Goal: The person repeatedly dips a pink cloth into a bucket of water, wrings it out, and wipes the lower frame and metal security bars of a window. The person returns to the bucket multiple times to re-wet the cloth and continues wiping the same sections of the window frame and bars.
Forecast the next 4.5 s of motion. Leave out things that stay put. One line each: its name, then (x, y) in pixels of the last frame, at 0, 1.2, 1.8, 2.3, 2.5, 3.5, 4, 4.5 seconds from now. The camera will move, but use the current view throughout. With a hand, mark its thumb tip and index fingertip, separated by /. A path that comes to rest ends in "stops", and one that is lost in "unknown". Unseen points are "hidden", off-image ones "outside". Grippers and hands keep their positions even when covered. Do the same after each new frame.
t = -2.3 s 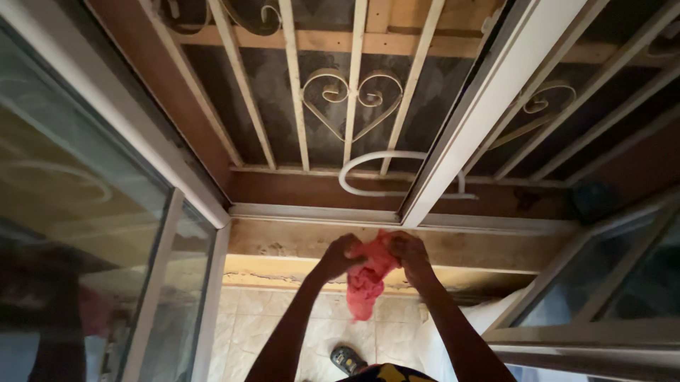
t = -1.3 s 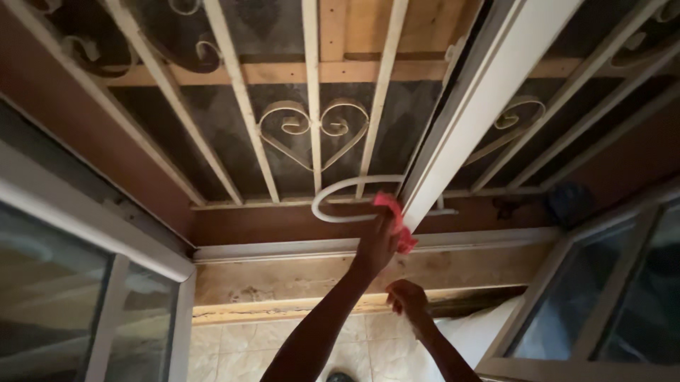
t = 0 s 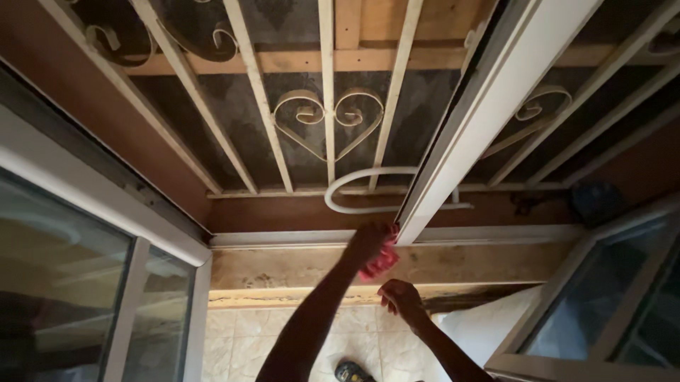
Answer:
pink cloth: (380, 258) (371, 247) (377, 253) (349, 278) (351, 276) (347, 260) (343, 277) (321, 276)
left hand: (390, 233)/(391, 240) (384, 246)/(385, 239) (381, 249)/(388, 242) (356, 279)/(350, 280) (352, 274)/(352, 274) (389, 238)/(393, 236) (362, 238)/(368, 236) (389, 234)/(389, 234)
right hand: (383, 291)/(381, 298) (371, 297)/(369, 306) (366, 303)/(366, 311) (381, 310)/(381, 317) (382, 305)/(381, 313) (384, 317)/(383, 326) stops

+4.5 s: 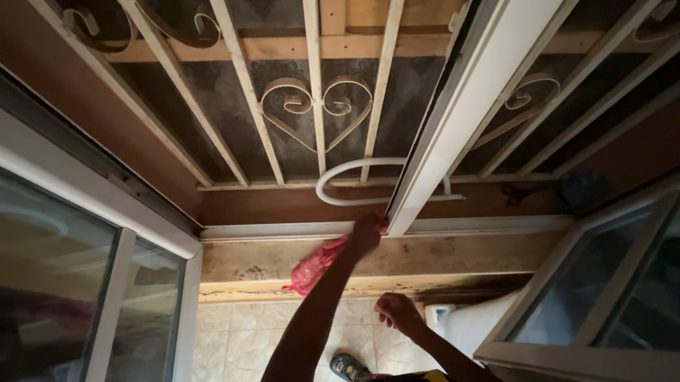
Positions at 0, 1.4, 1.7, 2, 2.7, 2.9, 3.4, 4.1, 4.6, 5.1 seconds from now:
pink cloth: (317, 265) (334, 275) (341, 265) (343, 254) (322, 261) (335, 263) (343, 277) (323, 275) (290, 309) outside
left hand: (386, 225)/(386, 225) (308, 262)/(300, 255) (331, 288)/(335, 264) (280, 296)/(286, 286) (260, 306)/(268, 302) (260, 309)/(268, 304) (263, 305)/(270, 301) (319, 304)/(302, 290) (227, 330)/(251, 319) outside
right hand: (378, 306)/(380, 313) (338, 260)/(341, 242) (337, 255)/(331, 233) (346, 230)/(341, 211) (285, 229)/(283, 223) (304, 226)/(304, 224) (333, 261)/(329, 252) (341, 257)/(326, 246) (336, 264)/(322, 254) (403, 360)/(390, 347)

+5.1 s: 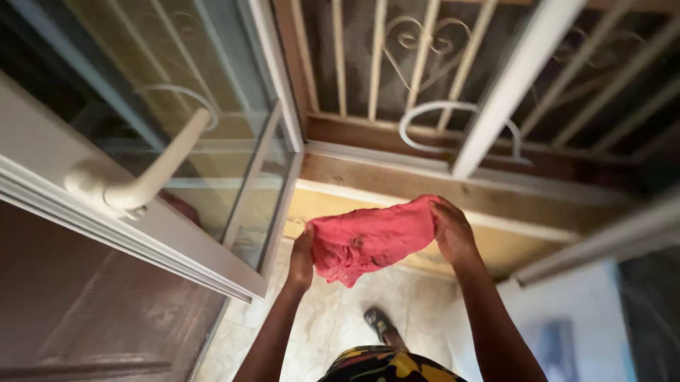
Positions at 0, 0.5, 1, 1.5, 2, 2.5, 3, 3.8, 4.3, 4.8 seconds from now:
pink cloth: (371, 239) (550, 340) outside outside outside outside outside outside outside outside
left hand: (308, 228)/(323, 231) (492, 271)/(510, 262) outside outside outside outside outside outside outside outside
right hand: (435, 205)/(425, 200) outside/(658, 353) unknown

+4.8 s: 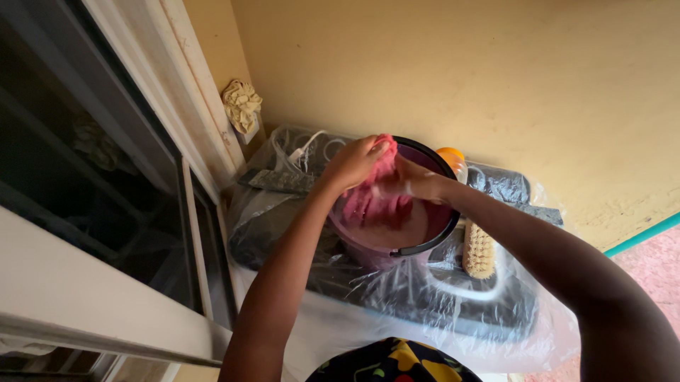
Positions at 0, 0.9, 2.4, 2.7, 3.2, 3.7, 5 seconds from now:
pink cloth: (379, 186) (379, 151) (389, 177) (393, 171) (389, 164) (387, 166) (384, 177)
left hand: (389, 144)/(384, 139) (384, 75)/(380, 85) (403, 134)/(398, 133) (392, 131)/(384, 140) (377, 119)/(370, 126) (374, 120)/(368, 130) (365, 138)/(359, 141)
right hand: (385, 192)/(380, 156) (401, 196)/(385, 188) (396, 194)/(382, 169) (392, 177)/(381, 159) (386, 189)/(381, 175) (386, 193)/(380, 185) (409, 185)/(396, 170)

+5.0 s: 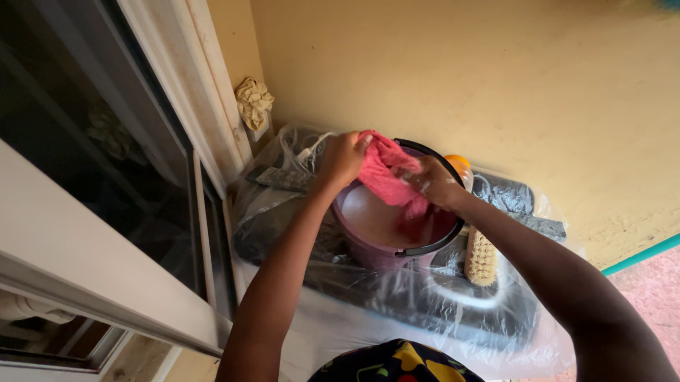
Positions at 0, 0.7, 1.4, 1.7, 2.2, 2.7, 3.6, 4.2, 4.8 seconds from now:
pink cloth: (389, 177) (390, 180) (376, 215) (385, 206) (408, 180) (412, 172) (409, 172) (395, 188) (383, 201)
left hand: (372, 137)/(366, 140) (375, 138)/(371, 147) (386, 170)/(384, 166) (382, 174)/(384, 170) (410, 191)/(407, 155) (411, 191)/(409, 185) (428, 210)/(405, 146) (406, 200)/(404, 194) (403, 202)/(403, 196)
right hand: (412, 186)/(401, 170) (413, 176)/(401, 176) (393, 230)/(386, 221) (391, 235)/(383, 227) (409, 153)/(403, 150) (426, 125)/(418, 124) (414, 166)/(406, 147) (425, 194)/(397, 159) (405, 197)/(389, 164)

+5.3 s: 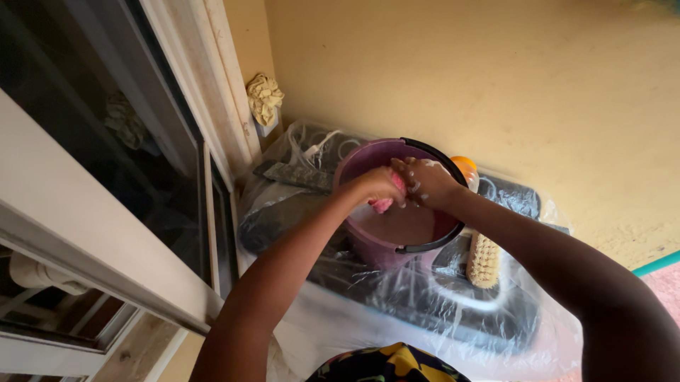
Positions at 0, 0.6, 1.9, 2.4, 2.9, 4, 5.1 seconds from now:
pink cloth: (388, 193) (409, 197) (396, 189) (402, 196) hidden (402, 181) (409, 184)
left hand: (402, 203)/(393, 196) (401, 199)/(401, 194) (401, 201)/(395, 195) (390, 186)/(388, 184) (394, 191)/(383, 185) (399, 180)/(390, 170) (409, 174)/(401, 165)
right hand: (406, 197)/(394, 160) (407, 202)/(399, 188) (398, 196)/(394, 181) (401, 200)/(397, 192) (408, 185)/(392, 162) (409, 187)/(399, 176) (404, 188)/(402, 178)

